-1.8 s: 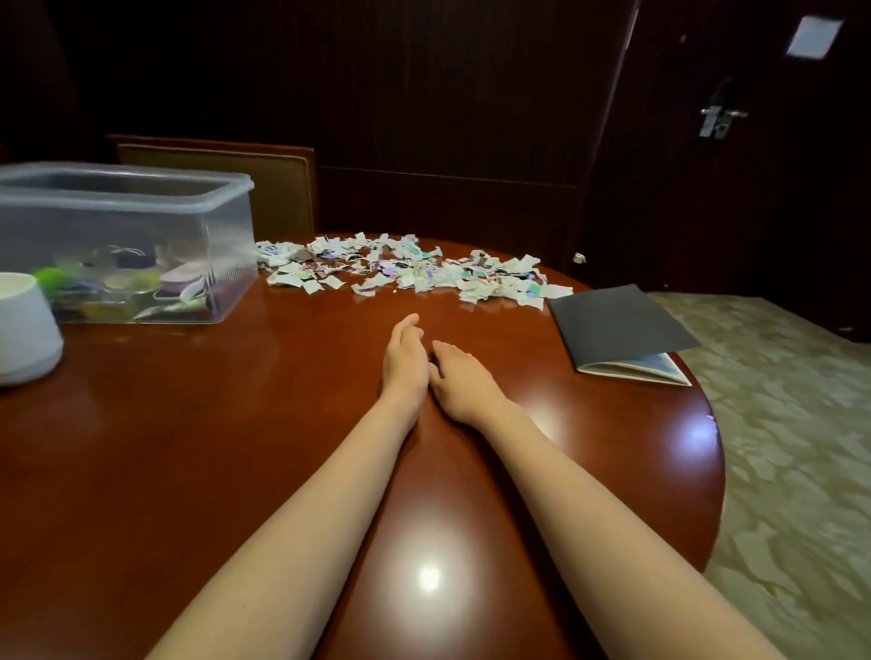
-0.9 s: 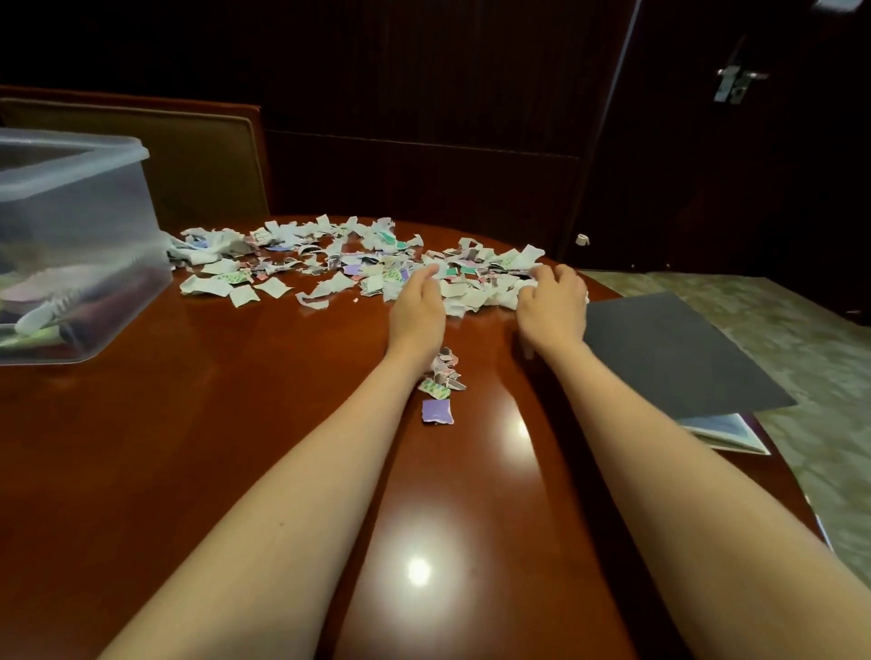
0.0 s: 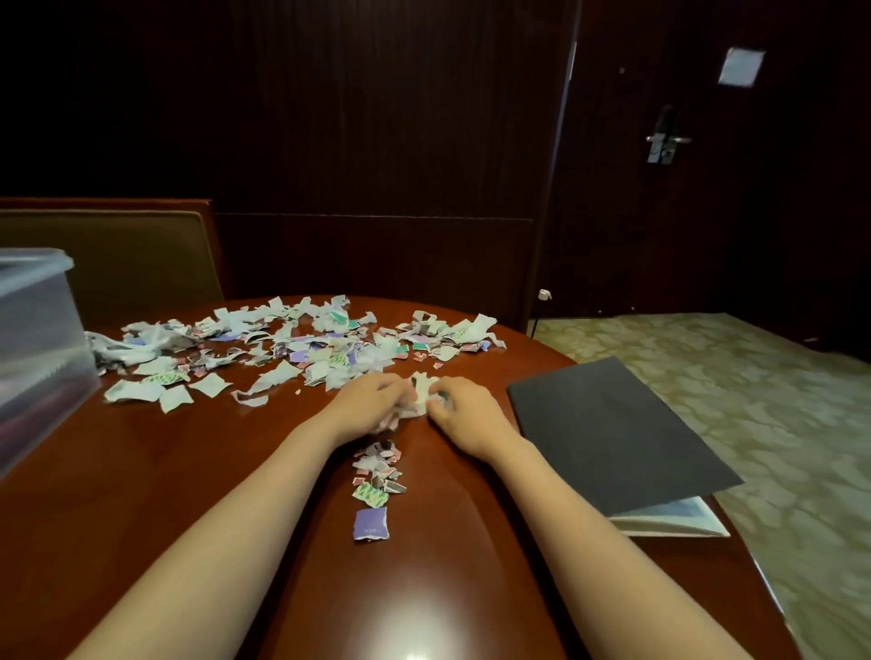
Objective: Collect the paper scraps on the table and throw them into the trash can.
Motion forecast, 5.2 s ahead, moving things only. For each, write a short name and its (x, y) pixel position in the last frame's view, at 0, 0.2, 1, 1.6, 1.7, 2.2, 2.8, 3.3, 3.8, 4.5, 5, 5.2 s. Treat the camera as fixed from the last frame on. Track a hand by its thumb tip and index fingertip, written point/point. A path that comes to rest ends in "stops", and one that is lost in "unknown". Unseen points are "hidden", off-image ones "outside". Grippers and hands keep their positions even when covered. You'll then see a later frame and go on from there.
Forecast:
bunch of torn paper scraps: (415, 399) (399, 430) (398, 488) (459, 496) (478, 496) (495, 495) (460, 487) (457, 444) (613, 467) outside outside outside
small pile of colored paper scraps: (376, 487) (376, 487) (368, 550) (420, 559) (432, 544) (434, 592) outside stops
left hand: (409, 381)/(420, 404) (396, 372)/(403, 405) (429, 410)/(434, 399) (465, 634)/(443, 431) (472, 597)/(451, 422) (522, 574)/(510, 488) (418, 498)/(460, 483) (424, 459)/(440, 424) (593, 483)/(605, 457) outside outside outside
right hand: (432, 399)/(427, 392) (426, 426)/(412, 413) (403, 505)/(426, 441) (501, 481)/(476, 460) (523, 477)/(502, 454) (523, 467)/(514, 492) (493, 470)/(485, 463) (475, 440)/(457, 436) (649, 473)/(620, 459) outside outside outside

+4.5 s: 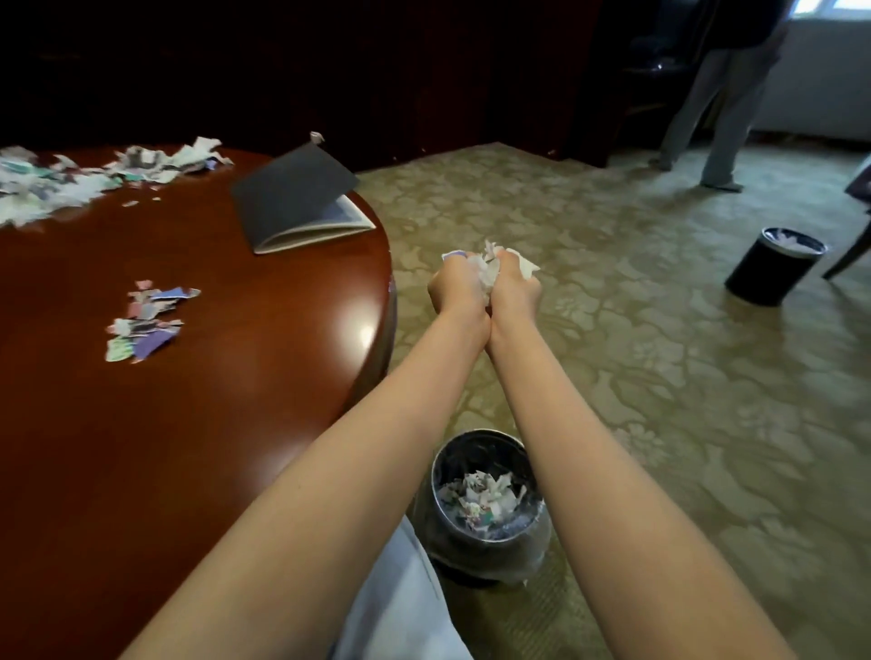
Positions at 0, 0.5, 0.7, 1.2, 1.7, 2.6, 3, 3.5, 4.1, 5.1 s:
bunch of torn paper scraps: (487, 269) (510, 373) (510, 416) (496, 478) (486, 485) (483, 494) (483, 494) (483, 494) (483, 494) hidden
small pile of colored paper scraps: (147, 324) (147, 324) (147, 324) (147, 324) (147, 324) (147, 324) (147, 324) (147, 324) (147, 324) (86, 245)
left hand: (470, 271)/(475, 258) (505, 370)/(512, 364) (504, 408)/(515, 405) (498, 467)/(506, 463) (483, 468)/(495, 470) (481, 446)/(484, 454) (511, 376)/(516, 382) (471, 212)/(487, 213) (94, 188)/(142, 184) outside
right hand: (494, 259)/(486, 257) (520, 365)/(514, 364) (517, 409)/(508, 410) (504, 468)/(496, 474) (496, 472)/(495, 479) (526, 469)/(519, 477) (558, 414)/(538, 413) (527, 278)/(499, 267) (149, 374)/(161, 259) (52, 244)/(78, 211)

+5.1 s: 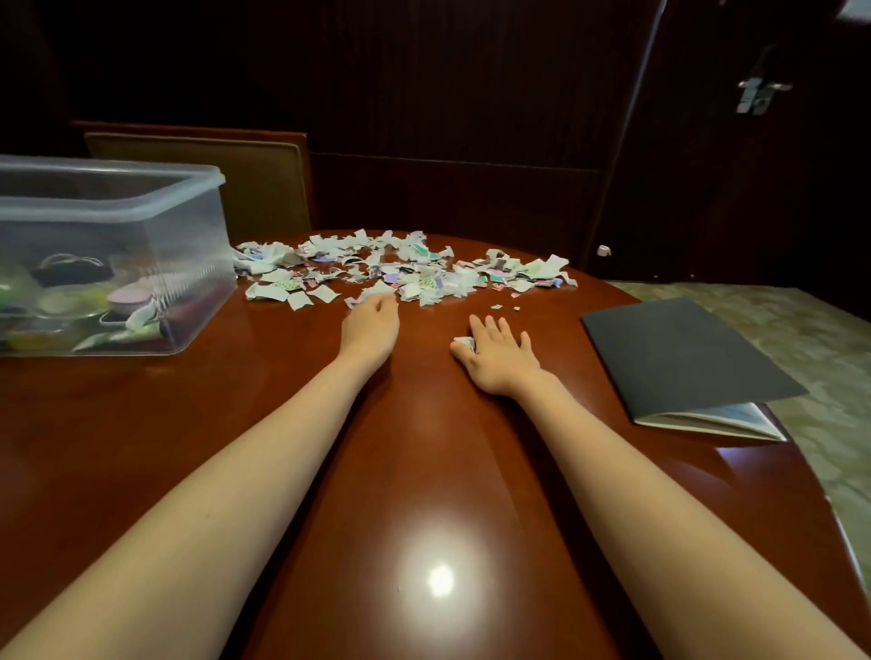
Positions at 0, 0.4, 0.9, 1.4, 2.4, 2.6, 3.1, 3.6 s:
bunch of torn paper scraps: (433, 283) (433, 283) (427, 298) (420, 350) (415, 368) (419, 370) (471, 373) (483, 375)
small pile of colored paper scraps: (467, 343) (448, 311) (454, 320) (462, 379) hidden hidden hidden hidden
left hand: (383, 293)/(392, 294) (371, 279)/(373, 273) (357, 275)/(362, 266) (335, 287)/(343, 271) (387, 332)/(409, 332) (402, 328)/(420, 343) (492, 443)/(437, 328) (497, 444)/(474, 361)
right hand: (454, 341)/(472, 313) (430, 308)/(435, 278) (405, 286)/(406, 275) (391, 343)/(380, 321) (403, 381)/(422, 371) (421, 363)/(435, 378) (492, 352)/(483, 360) (486, 353)/(478, 359)

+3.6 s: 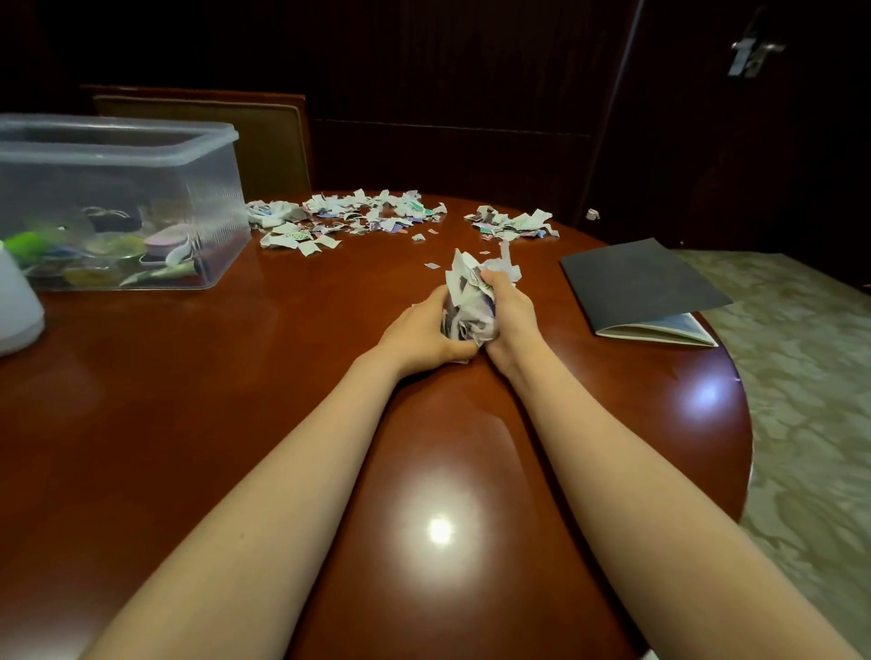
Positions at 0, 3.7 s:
bunch of torn paper scraps: (471, 299) (463, 349)
left hand: (482, 349)/(463, 287) (456, 426)/(423, 317)
right hand: (473, 277)/(466, 282) (484, 292)/(489, 282)

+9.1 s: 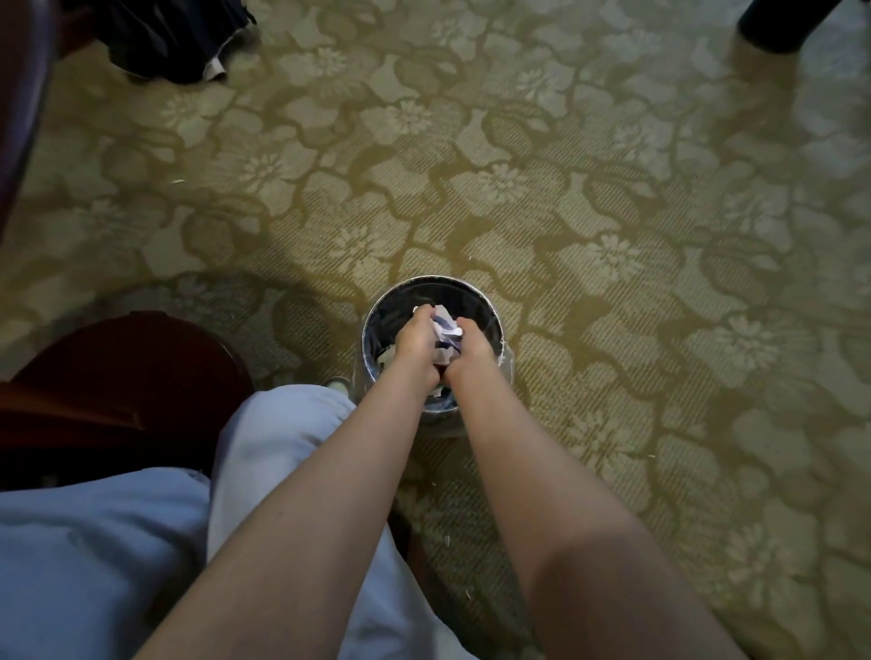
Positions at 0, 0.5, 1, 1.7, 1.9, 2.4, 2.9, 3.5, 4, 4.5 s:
left hand: (433, 312)/(452, 320) (421, 317)/(445, 332) (413, 313)/(427, 316) (417, 209)/(438, 207) (402, 81)/(446, 83) unknown

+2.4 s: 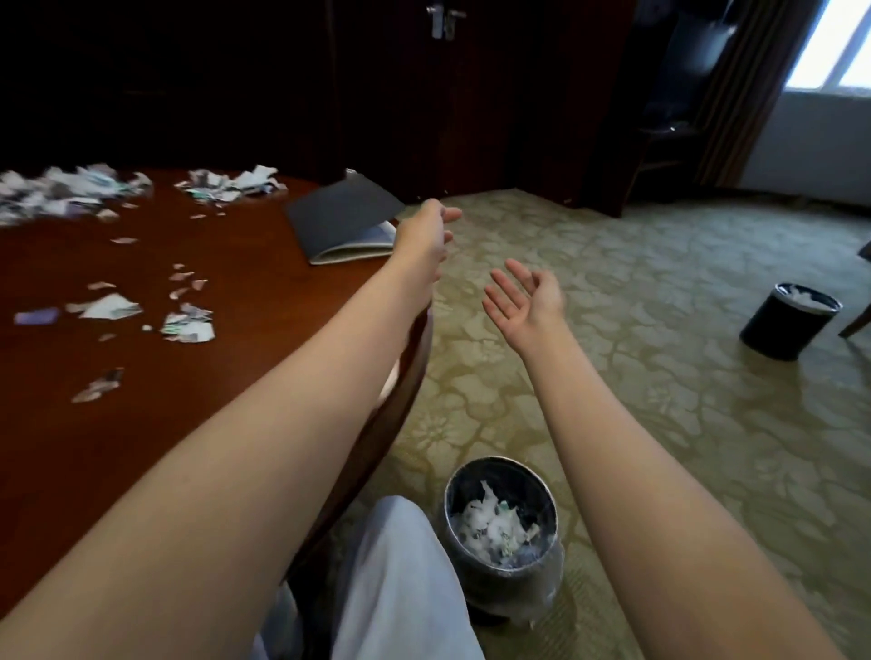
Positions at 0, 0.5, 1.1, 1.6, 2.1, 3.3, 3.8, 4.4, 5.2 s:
bunch of torn paper scraps: (231, 185) (231, 185) (231, 185) (231, 185) (231, 185) (231, 185) (230, 190) (231, 206) (179, 239)
left hand: (442, 212)/(464, 213) (181, 210)/(219, 211) outside/(23, 273) (76, 265)/(96, 249) (115, 225)/(135, 214) (148, 150)/(165, 155) (190, 157)/(199, 161) (216, 180)/(234, 180) (150, 183)/(158, 183)
right hand: (528, 277)/(500, 264) (301, 258)/(296, 251) (65, 378)/(137, 276) (114, 301)/(178, 252) (146, 265)/(161, 244) (250, 173)/(257, 168) (246, 168)/(259, 166) (235, 188)/(234, 183) (208, 220)/(191, 215)

